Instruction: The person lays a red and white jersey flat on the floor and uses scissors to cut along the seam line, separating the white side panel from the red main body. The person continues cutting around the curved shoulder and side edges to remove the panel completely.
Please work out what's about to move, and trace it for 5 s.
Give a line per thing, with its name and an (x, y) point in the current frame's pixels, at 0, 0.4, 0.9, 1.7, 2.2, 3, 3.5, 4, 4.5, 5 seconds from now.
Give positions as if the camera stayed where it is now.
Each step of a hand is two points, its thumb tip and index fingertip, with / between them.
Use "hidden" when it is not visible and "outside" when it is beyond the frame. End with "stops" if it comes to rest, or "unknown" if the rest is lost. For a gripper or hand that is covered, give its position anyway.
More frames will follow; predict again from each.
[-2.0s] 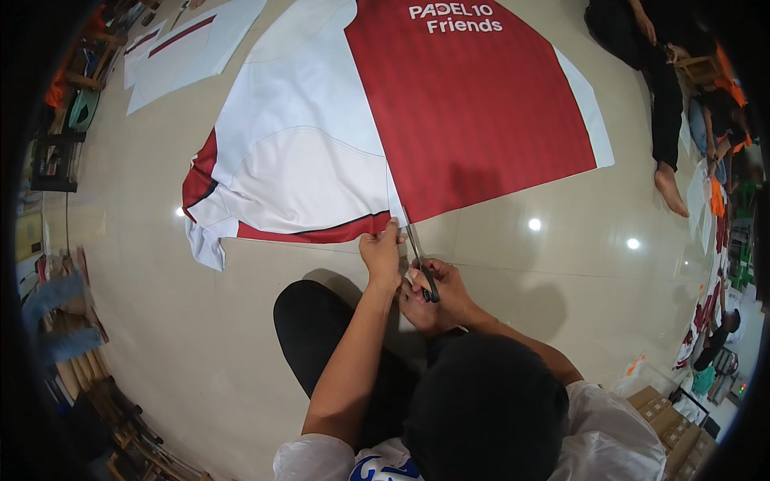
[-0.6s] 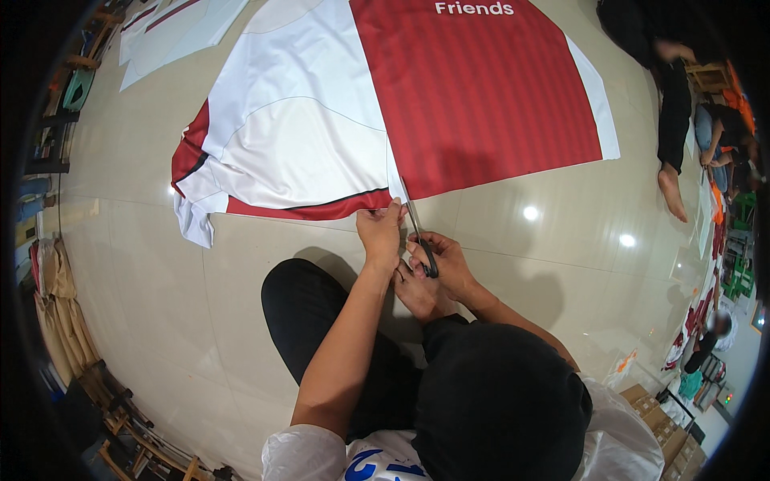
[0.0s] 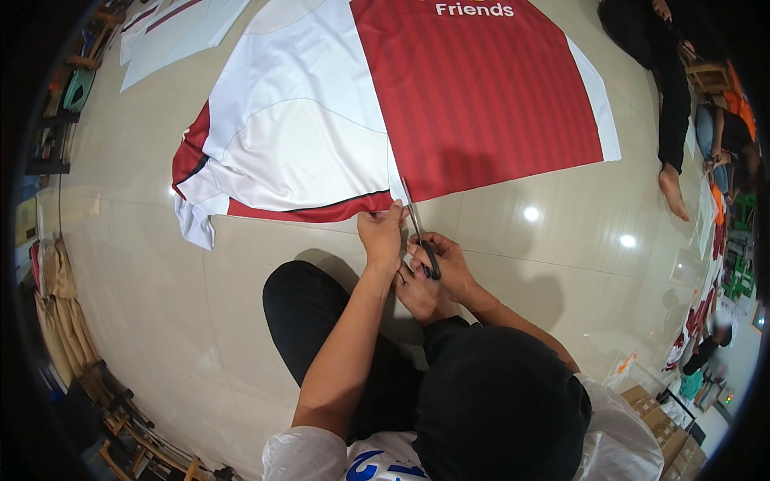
black-handled scissors: (419, 231) (416, 227) (415, 225) (413, 218) (413, 216) (412, 214) (410, 209) (409, 204) (409, 200) (407, 196)
right hand: (411, 247)/(410, 244) (408, 243)/(408, 242) (407, 240)/(409, 240) (405, 232)/(407, 231) (403, 231)/(406, 231) (404, 228)/(407, 228) (401, 222)/(407, 224) (401, 217)/(405, 221) (401, 215)/(407, 221) (398, 208)/(403, 216)

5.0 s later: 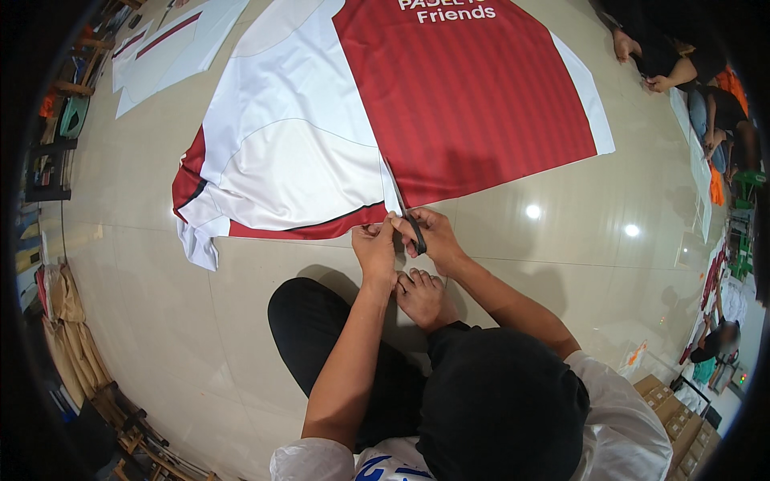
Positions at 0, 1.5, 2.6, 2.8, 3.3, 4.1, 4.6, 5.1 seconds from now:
black-handled scissors: (403, 207) (397, 194) (395, 184) (394, 182) (394, 177) (393, 172) (391, 168) (389, 162)
right hand: (395, 219)/(401, 226) (390, 205)/(395, 213) (385, 193)/(391, 201) (384, 192)/(390, 200) (383, 187)/(391, 195) (383, 181)/(390, 191) (380, 177)/(388, 186) (378, 172)/(390, 182)

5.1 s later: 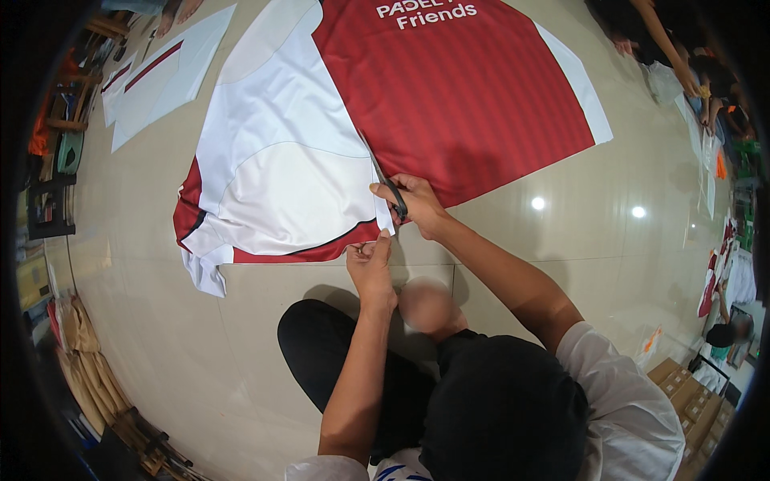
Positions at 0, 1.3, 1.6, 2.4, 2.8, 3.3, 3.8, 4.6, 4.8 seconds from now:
black-handled scissors: (383, 177) (379, 165) (378, 164) (375, 158) (373, 154) (374, 152) (533, 114) (466, 174) (416, 211)
left hand: (386, 232)/(368, 242) (384, 232)/(366, 246) (384, 231)/(368, 243) (383, 232)/(367, 244) (383, 231)/(368, 246) (380, 233)/(363, 242) (298, 231)/(262, 198) (378, 201)/(353, 191) (373, 197)/(364, 196)
right hand: (373, 187)/(386, 196) (367, 176)/(378, 184) (367, 176)/(378, 183) (363, 168)/(375, 176) (361, 162)/(372, 170) (365, 163)/(376, 175) (520, 135)/(542, 114) (478, 179)/(486, 165) (413, 229)/(415, 226)

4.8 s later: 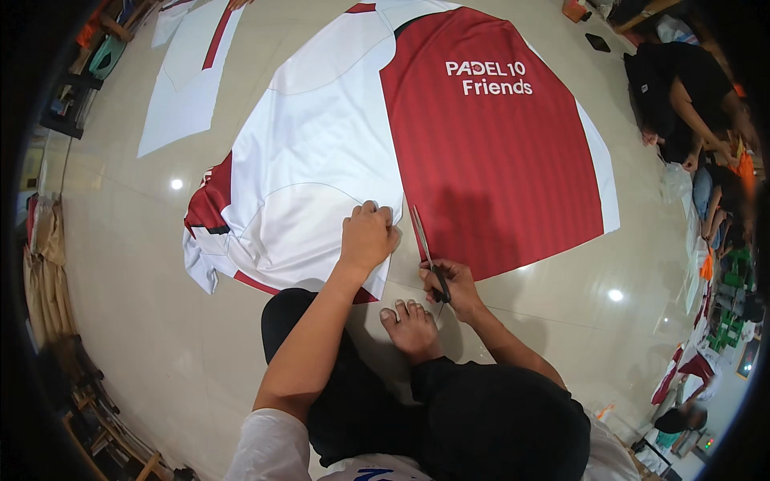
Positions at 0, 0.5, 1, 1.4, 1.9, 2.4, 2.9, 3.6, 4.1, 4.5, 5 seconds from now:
black-handled scissors: (428, 256) (416, 232) (413, 224) (411, 225) (411, 217) (410, 210) (408, 205) (408, 195) (407, 192) (406, 190) (405, 182)
right hand: (422, 273)/(422, 270) (405, 242)/(408, 242) (403, 233)/(404, 232) (400, 232)/(403, 234) (399, 223)/(403, 228) (398, 217)/(403, 222) (396, 212)/(401, 218) (395, 199)/(401, 209) (393, 197)/(399, 206) (392, 192)/(398, 201) (391, 185)/(397, 193)

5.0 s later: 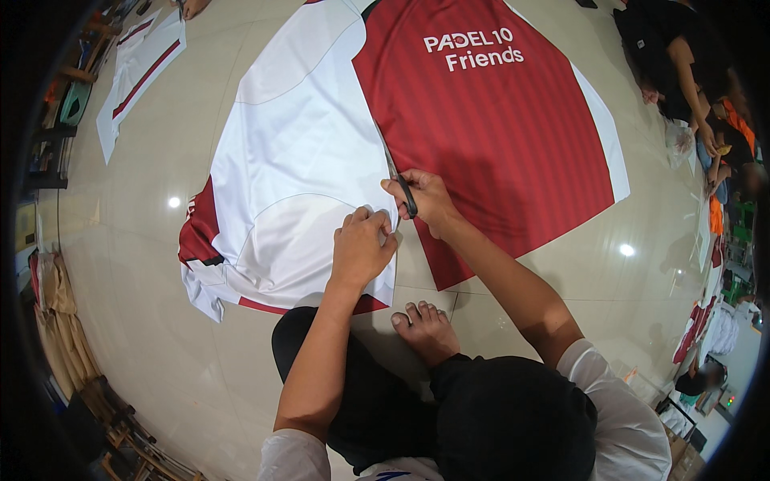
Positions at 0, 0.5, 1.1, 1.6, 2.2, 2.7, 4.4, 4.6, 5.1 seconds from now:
black-handled scissors: (398, 176) (397, 167) (392, 158) (390, 151) (389, 145) (387, 139) (381, 122) (381, 122) (379, 116)
right hand: (384, 181)/(392, 188) (382, 174)/(391, 182) (379, 167)/(387, 174) (376, 159)/(386, 167) (374, 153)/(386, 161) (372, 146)/(384, 154) (364, 126)/(376, 137) (364, 127)/(377, 137) (360, 121)/(375, 131)

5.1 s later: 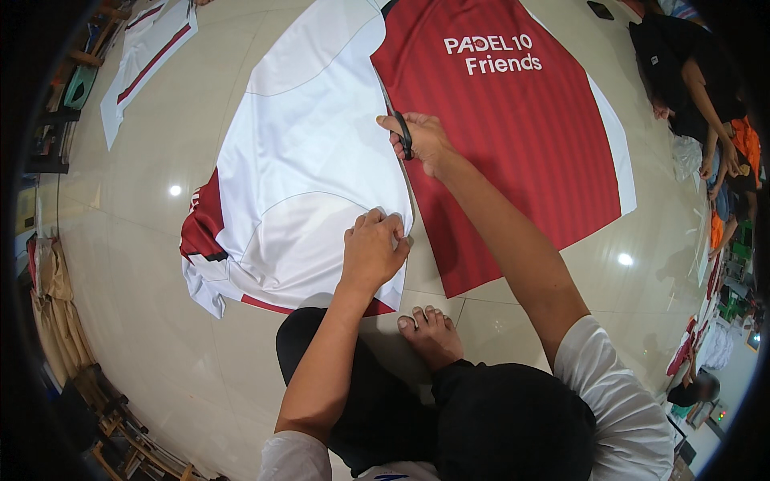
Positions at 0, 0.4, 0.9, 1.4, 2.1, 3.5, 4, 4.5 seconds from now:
black-handled scissors: (397, 115) (395, 109) (393, 105) (391, 98) (388, 93) (383, 78) (380, 75) (405, 106)
left hand: (402, 242)/(394, 237) (403, 242)/(395, 237) (402, 243)/(395, 238) (401, 243)/(395, 237) (403, 243)/(395, 239) (402, 243)/(395, 237) (401, 243)/(394, 237) (306, 193)/(303, 193)
right hand: (378, 119)/(391, 130) (376, 114)/(391, 122) (375, 107)/(387, 119) (374, 101)/(386, 113) (371, 97)/(383, 108) (365, 82)/(377, 92) (361, 79)/(373, 89) (400, 119)/(411, 125)

